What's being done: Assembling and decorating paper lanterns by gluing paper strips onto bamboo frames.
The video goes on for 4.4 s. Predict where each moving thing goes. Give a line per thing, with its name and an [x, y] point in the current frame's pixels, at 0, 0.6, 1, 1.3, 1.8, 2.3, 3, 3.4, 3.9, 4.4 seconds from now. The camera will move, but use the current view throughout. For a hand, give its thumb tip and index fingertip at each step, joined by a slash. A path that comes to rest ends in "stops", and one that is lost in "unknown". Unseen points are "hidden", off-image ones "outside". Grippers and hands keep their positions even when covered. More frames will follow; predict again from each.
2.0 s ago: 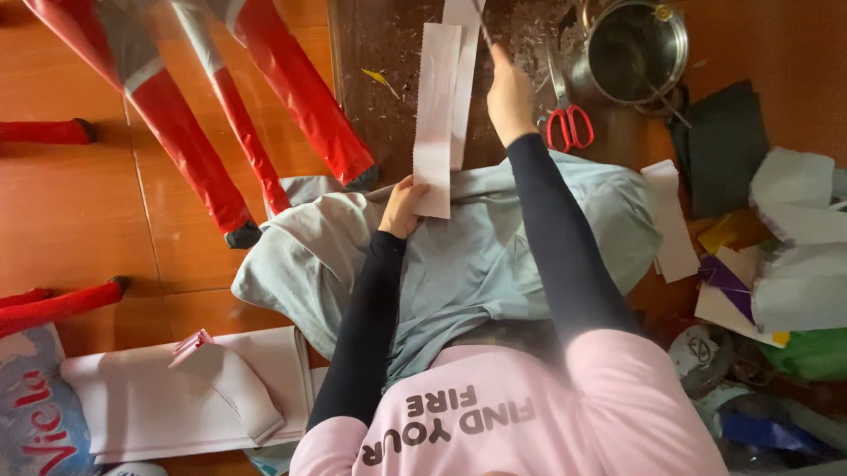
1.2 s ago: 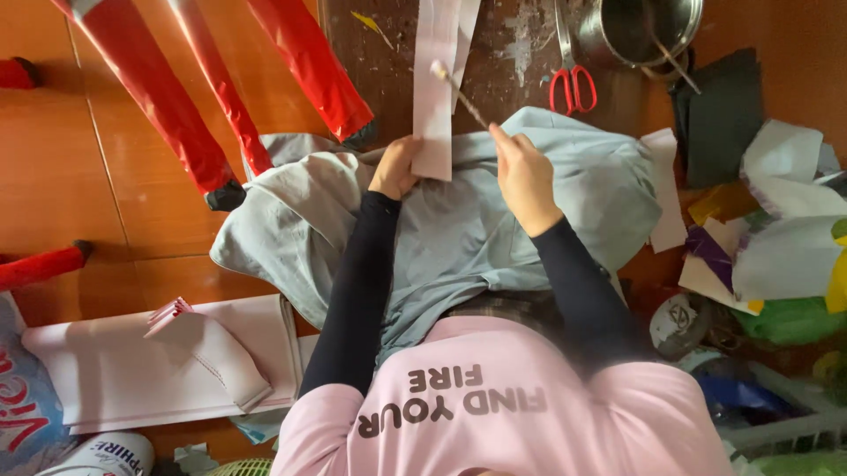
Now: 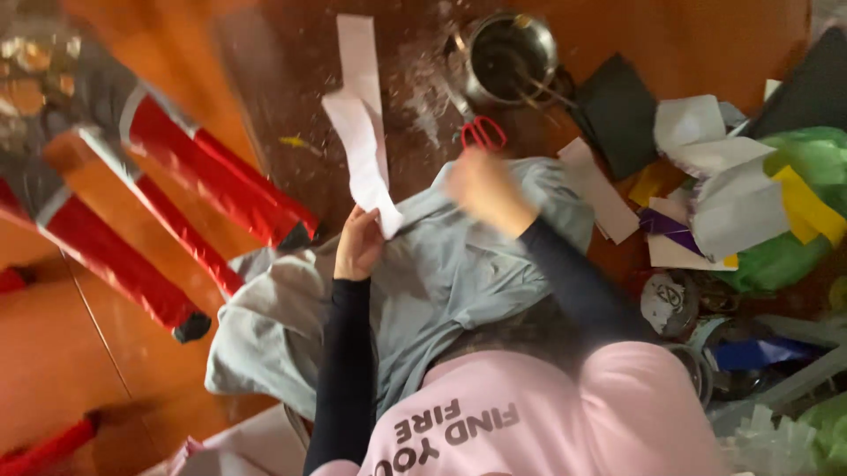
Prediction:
red and white serrated paper strip: [363, 161] [338, 198] [265, 303] [225, 242] [153, 157] [71, 236] [74, 218] [113, 198] outside outside
wooden glue stick: [472, 185] [544, 128] stops
bamboo horse frame with red legs: [93, 145] [93, 145] [93, 145] [62, 156] outside outside outside outside outside outside
left hand: [374, 210]/[375, 195] [338, 234]/[338, 207] [244, 265]/[255, 243] [198, 271]/[209, 266] [122, 225]/[121, 202] outside [66, 238]/[27, 230] [63, 203]/[37, 192] [67, 245]/[26, 217] outside
right hand: [451, 182]/[464, 184] [363, 243]/[365, 237] [324, 381]/[316, 376] [239, 233]/[240, 232] [174, 87]/[165, 95] [188, 68]/[159, 69] [141, 105]/[118, 112] [162, 108]/[149, 116] outside [86, 168]/[37, 143]

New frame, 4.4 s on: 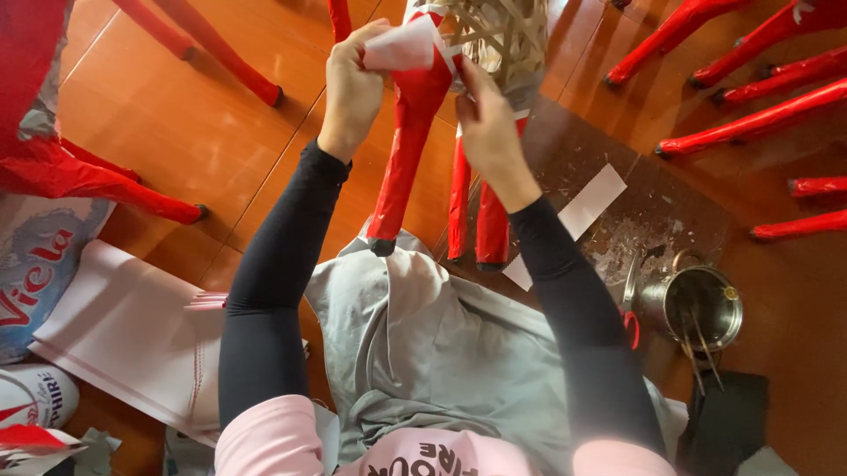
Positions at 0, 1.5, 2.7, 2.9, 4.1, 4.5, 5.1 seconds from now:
red and white serrated paper strip: [413, 53] [409, 43] [451, 64] hidden hidden hidden hidden
red and white serrated paper strip: [577, 216] [577, 216] [577, 216] [577, 216] [577, 216] [564, 208] [556, 209]
wooden glue stick: [691, 354] [691, 354] [691, 354] [691, 354] [691, 354] [685, 302] [662, 267]
bamboo horse frame with red legs: [470, 53] [462, 47] [469, 95] [465, 80] stops
left hand: [385, 61]/[400, 30] [365, 34]/[371, 5] [372, 146]/[389, 139] [427, 238]/[441, 246] [519, 253]/[507, 230] [494, 249]/[488, 229] [491, 248]/[499, 245]
right hand: [466, 92]/[466, 62] [436, 65]/[430, 79] [513, 161]/[509, 128] [531, 248]/[529, 230] [583, 278]/[589, 265] [674, 324]/[680, 315] [632, 305]/[628, 294]

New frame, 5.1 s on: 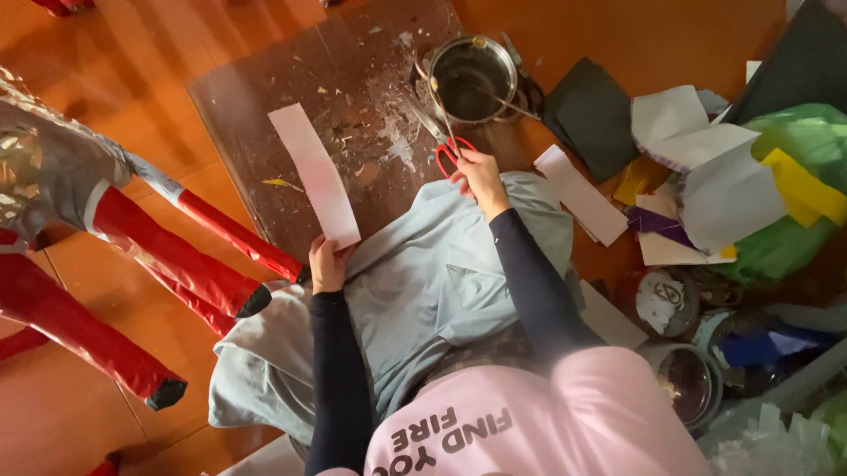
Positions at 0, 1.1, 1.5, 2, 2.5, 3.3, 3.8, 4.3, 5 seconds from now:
red and white serrated paper strip: [315, 176] [316, 177] [318, 185] [307, 188] [328, 201] [348, 224] [348, 232] [346, 230] [329, 212]
wooden glue stick: [439, 108] [399, 149] [321, 144] [357, 230] [393, 279] [337, 183] [351, 178] [328, 171] [494, 119]
left hand: [332, 241]/[337, 228] [336, 229]/[345, 222] [352, 239]/[358, 231] [344, 244]/[357, 237] [350, 237]/[363, 227] [382, 270]/[397, 261] [379, 272]/[395, 262] [377, 273]/[391, 264] [339, 251]/[348, 243]
right hand: [458, 159]/[449, 152] [432, 173]/[424, 176] [359, 163]/[341, 152] [400, 252]/[377, 238] [426, 301]/[408, 287] [376, 207]/[356, 194] [383, 203]/[369, 187] [373, 202]/[353, 182] [431, 156]/[417, 166]

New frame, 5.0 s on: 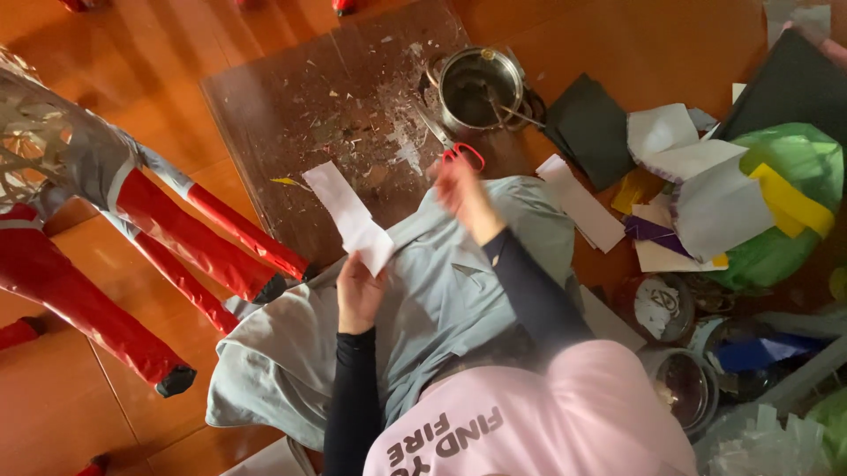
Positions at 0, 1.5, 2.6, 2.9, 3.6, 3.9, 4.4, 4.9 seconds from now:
red and white serrated paper strip: [349, 216] [354, 214] [300, 222] [207, 237] [229, 227] [216, 232] [190, 253] [210, 195]
bamboo horse frame with red legs: [73, 192] [160, 225] [193, 213] [170, 214] [180, 206] [162, 227] [145, 222] [121, 249]
left hand: [354, 255]/[364, 247] [319, 316]/[295, 283] [236, 252]/[235, 221] [224, 227]/[263, 227] [220, 235]/[248, 222] [200, 253]/[195, 220] [190, 254]/[198, 222] [241, 228]/[182, 199]
right hand: [447, 164]/[433, 173] [373, 203]/[369, 202] [284, 222]/[281, 226] [200, 223]/[213, 229] [215, 225]/[208, 223] [261, 270]/[220, 261] [205, 275]/[193, 263] [229, 238]/[217, 197]

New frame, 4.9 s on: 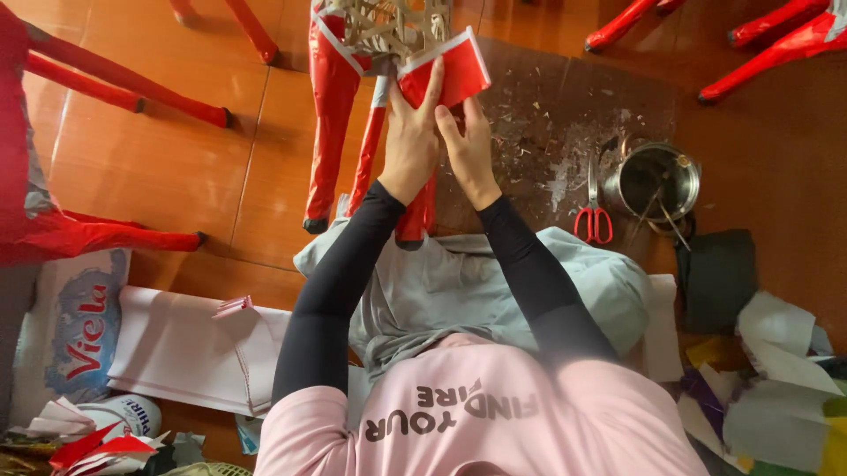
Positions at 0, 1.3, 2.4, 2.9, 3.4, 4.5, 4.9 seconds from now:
red and white serrated paper strip: [447, 73] [421, 86] [434, 96] hidden hidden hidden hidden
bamboo horse frame with red legs: [384, 59] [383, 56] [388, 75] [355, 81] [352, 83] [386, 83] [386, 83]
left hand: [436, 115]/[431, 61] [434, 120]/[396, 65] [420, 217]/[433, 198] [348, 239]/[336, 202] [326, 238]/[332, 208] [469, 272]/[476, 272] [471, 268]/[477, 268]
right hand: [439, 108]/[448, 78] [440, 68]/[456, 42] [467, 140]/[479, 113] [414, 226]/[426, 168] [416, 131]/[407, 129] [675, 299]/[674, 290] [667, 296]/[672, 289]

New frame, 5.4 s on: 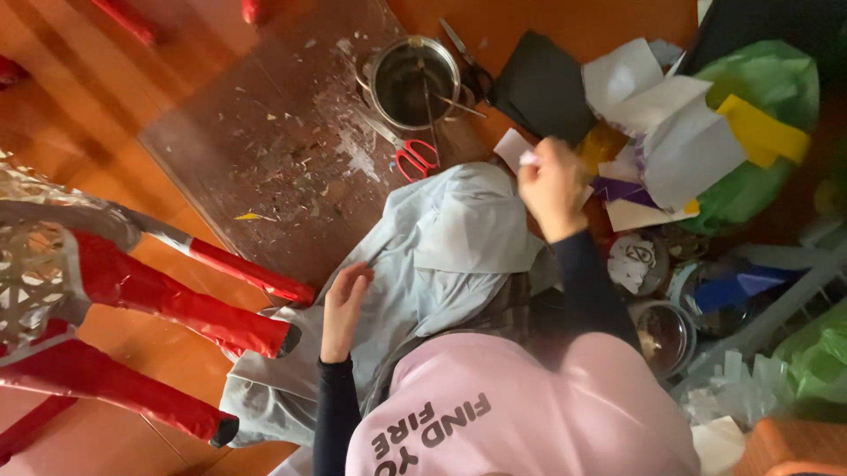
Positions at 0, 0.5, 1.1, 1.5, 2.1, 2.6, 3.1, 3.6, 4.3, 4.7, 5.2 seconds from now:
red-handled scissors: [404, 148] [404, 148] [391, 142] [403, 205] [422, 266] [421, 235] [399, 193] [420, 297] [417, 269] [409, 252] [367, 132]
folded serrated paper strip: [529, 160] [344, 274] [337, 271] [341, 241] [379, 255] [367, 243] [369, 242] [356, 247] [347, 260] [368, 240] [335, 272]
left hand: [362, 279]/[365, 264] [369, 284]/[364, 258] [343, 285]/[334, 265] [344, 260]/[313, 229] [364, 280]/[356, 236] [360, 271]/[345, 230] [373, 264]/[349, 248] [354, 243]/[363, 234] [344, 256]/[353, 257] [362, 262]/[365, 265] [331, 260]/[351, 259]
right hand: [530, 160]/[539, 160] [345, 268]/[344, 266] [399, 161]/[387, 129] [406, 234]/[384, 206] [447, 255]/[422, 288] [427, 250]/[417, 250] [391, 222]/[392, 196] [415, 304]/[402, 281] [438, 278]/[421, 280] [418, 244]/[411, 265] [376, 152]/[378, 132]

